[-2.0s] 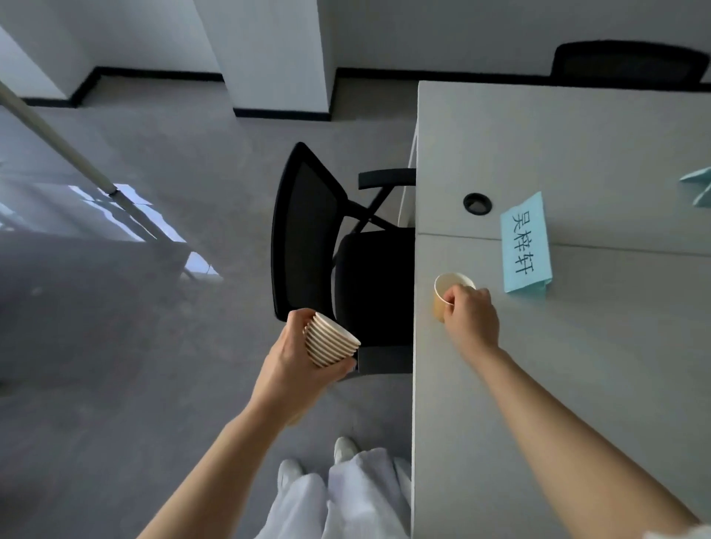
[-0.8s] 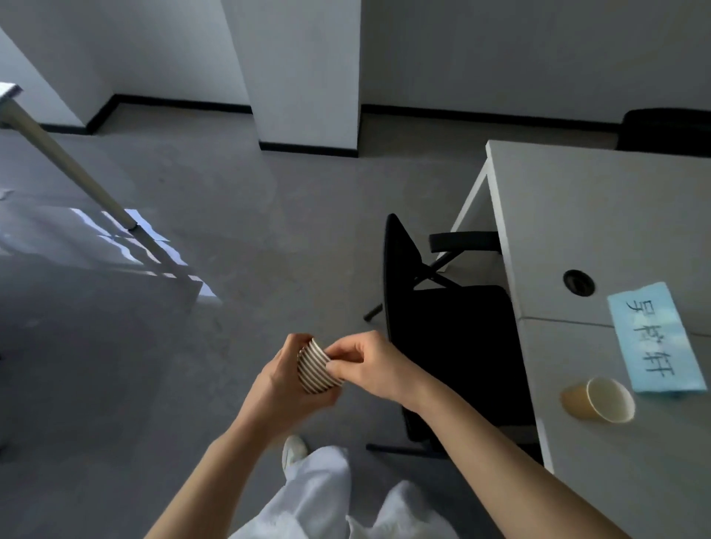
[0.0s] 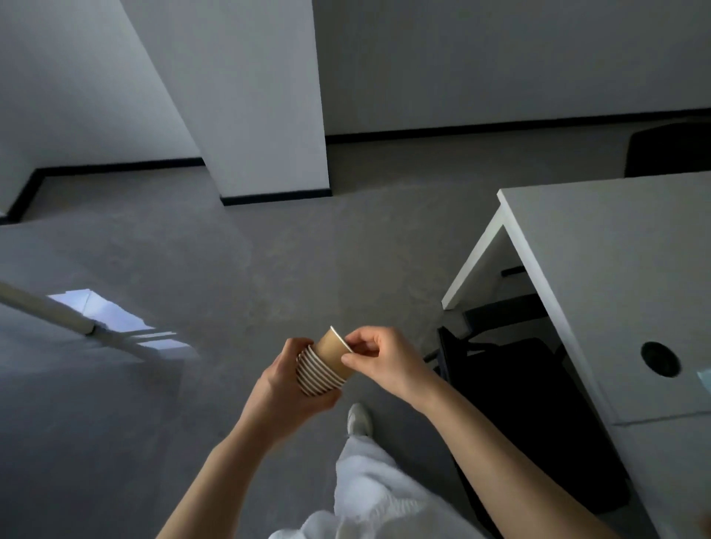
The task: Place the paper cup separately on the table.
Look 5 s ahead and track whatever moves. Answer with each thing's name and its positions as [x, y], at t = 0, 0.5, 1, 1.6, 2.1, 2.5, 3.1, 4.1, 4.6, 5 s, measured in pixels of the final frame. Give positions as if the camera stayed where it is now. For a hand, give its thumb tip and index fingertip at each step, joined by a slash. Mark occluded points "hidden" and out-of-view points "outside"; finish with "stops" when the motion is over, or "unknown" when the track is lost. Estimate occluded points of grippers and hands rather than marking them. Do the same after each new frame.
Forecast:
stack of brown paper cups: [315, 376] [351, 217] [357, 121] [485, 89] [555, 77] [608, 61] [702, 82] outside outside outside
brown paper cup: [334, 350] [374, 214] [389, 121] [515, 108] [589, 109] [635, 105] outside outside outside hidden
left hand: [337, 397]/[315, 352] [365, 230]/[353, 206] [367, 135]/[366, 109] [493, 97]/[498, 82] [561, 84]/[570, 72] [609, 69]/[623, 58] [701, 88]/outside outside outside outside
right hand: [343, 358]/[339, 348] [384, 207]/[384, 203] [401, 113]/[405, 112] [528, 100]/[530, 104] [600, 101]/[607, 101] [646, 95]/[651, 100] outside outside outside outside

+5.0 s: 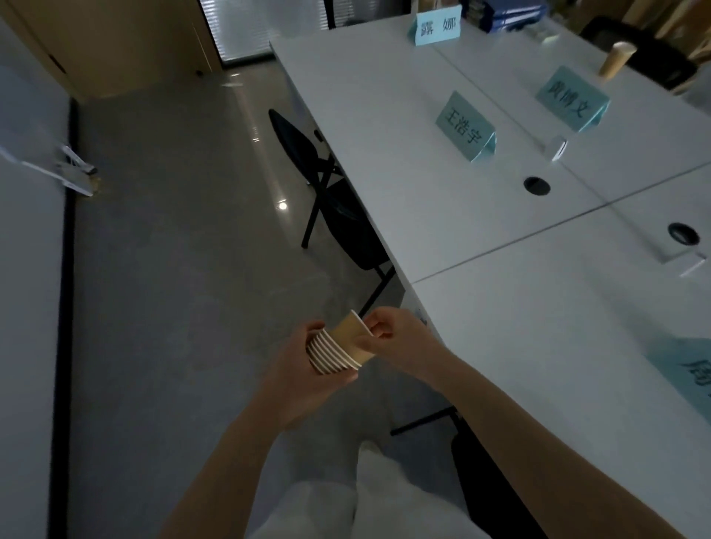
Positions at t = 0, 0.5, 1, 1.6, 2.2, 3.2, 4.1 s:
stack of brown paper cups: [327, 357] [261, 226] [276, 163] [312, 113] [302, 92] [201, 52] outside
brown paper cup: [352, 337] [286, 197] [344, 144] [390, 128] [385, 111] hidden hidden
left hand: [357, 379]/[326, 329] [281, 234]/[266, 215] [292, 167]/[284, 156] [325, 118]/[318, 102] [313, 96]/[308, 85] [214, 47]/[207, 42] outside
right hand: [356, 339]/[359, 333] [312, 216]/[313, 212] [361, 166]/[361, 167] [392, 145]/[392, 149] [340, 92]/[338, 96] [220, 45]/[217, 47] [279, 3]/[277, 8]

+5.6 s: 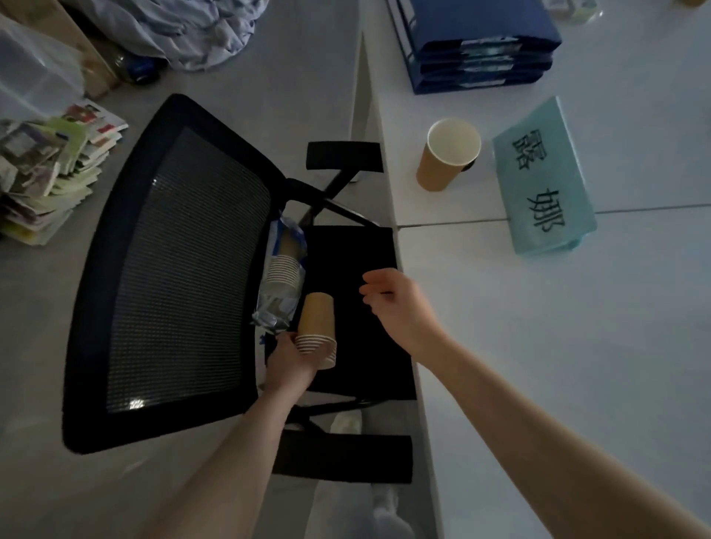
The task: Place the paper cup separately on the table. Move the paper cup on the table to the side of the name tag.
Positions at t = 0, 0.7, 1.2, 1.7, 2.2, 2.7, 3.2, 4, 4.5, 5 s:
stack of brown paper cups: [317, 330] [312, 312] [309, 314] [309, 314] [309, 314] [309, 314] [309, 314] [309, 314] hidden hidden
brown paper cup: [447, 154] [447, 154] [447, 154] [448, 154] [561, 269] [579, 265] [565, 268] stops
left hand: [331, 339]/[302, 331] [323, 331]/[291, 320] [478, 327]/[461, 283] [483, 349]/[460, 299] [523, 386]/[481, 346] [545, 403]/[497, 360] [555, 417]/[505, 358] outside outside outside
right hand: [375, 295]/[364, 276] [433, 241]/[423, 228] [457, 181]/[491, 153] [436, 179]/[465, 147] [553, 303]/[580, 268] [572, 295]/[599, 266] [642, 392]/[645, 370] outside outside outside

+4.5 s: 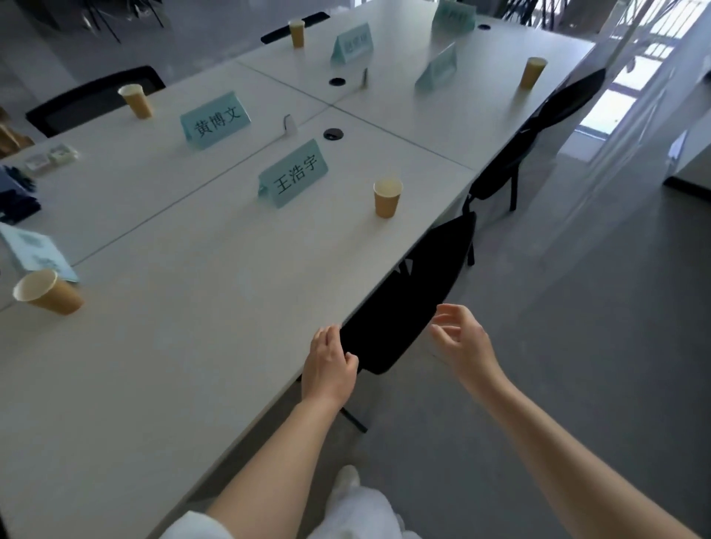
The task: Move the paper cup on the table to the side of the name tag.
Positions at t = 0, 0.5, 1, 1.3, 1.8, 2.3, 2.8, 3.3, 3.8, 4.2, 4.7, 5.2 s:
brown paper cup: [387, 198] [387, 198] [387, 198] [387, 198] [373, 177] [337, 141] [330, 147] [330, 147] [330, 147] [330, 147] hidden hidden
left hand: [346, 350]/[337, 324] [365, 284]/[350, 271] [386, 236]/[364, 219] [386, 232]/[362, 224] [368, 219]/[348, 221] [349, 203]/[325, 202] [350, 200]/[325, 201] [389, 196]/[373, 198] [508, 144]/[493, 140] [544, 110]/[531, 105] [509, 103]/[495, 99] [513, 91]/[494, 93]
right hand: [433, 326]/[437, 311] [420, 220]/[423, 209] [408, 205]/[413, 191] [401, 207]/[397, 187] [377, 188]/[373, 171] [336, 149]/[340, 137] [352, 163]/[350, 147] [431, 159]/[424, 156] [542, 119]/[533, 116] [580, 88]/[572, 85] [550, 73]/[548, 72] [539, 75]/[531, 66]

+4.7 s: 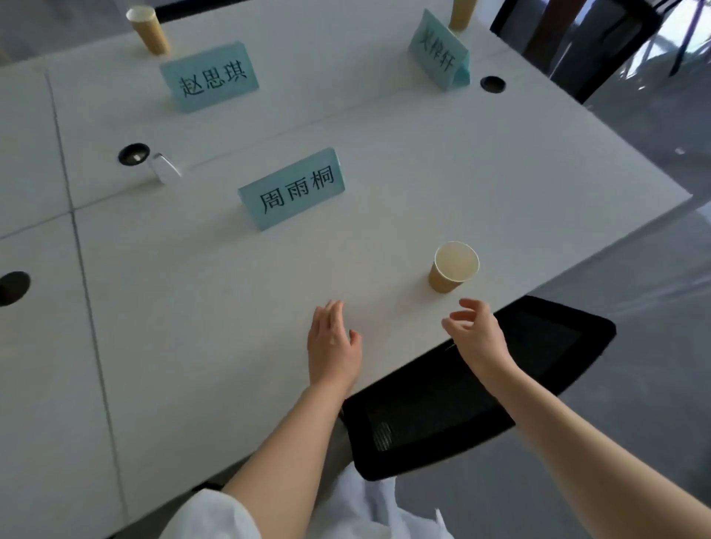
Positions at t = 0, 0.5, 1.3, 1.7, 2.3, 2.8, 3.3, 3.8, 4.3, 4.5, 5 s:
brown paper cup: [452, 268] [448, 270] [402, 184] [368, 159] [363, 161] stops
left hand: [348, 335]/[335, 308] [383, 300]/[353, 283] [360, 242]/[328, 230] [362, 248]/[330, 238] [364, 246]/[330, 237] [471, 280]/[449, 265] [646, 237]/[620, 217] [701, 171]/[675, 157] outside/[689, 66] [709, 58]/[686, 48] outside
right hand: [446, 317]/[460, 299] [447, 290]/[457, 251] [400, 199]/[407, 170] [364, 172]/[375, 151] [409, 207]/[400, 183] [548, 232]/[538, 216] outside outside outside outside outside

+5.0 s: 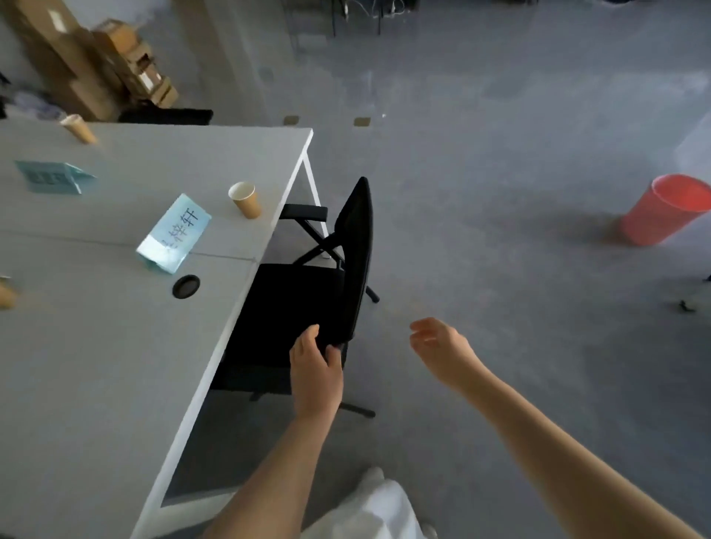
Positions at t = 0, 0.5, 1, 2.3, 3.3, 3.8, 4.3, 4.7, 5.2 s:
brown paper cup: [246, 200] [246, 200] [246, 200] [230, 190] [203, 194] stops
left hand: [328, 345]/[316, 325] [317, 269]/[303, 262] [318, 222]/[303, 221] [236, 227]/[214, 236] [244, 224]/[223, 231] [325, 127]/[305, 130] [312, 103]/[300, 105] [271, 94]/[261, 97] [229, 78]/[217, 82]
right hand: [417, 336]/[409, 324] [368, 217]/[360, 214] [341, 176]/[333, 176] [230, 198]/[226, 182] [282, 176]/[274, 174] [340, 101]/[335, 102] [320, 71]/[315, 74] [272, 65]/[268, 68] [226, 58]/[222, 61]

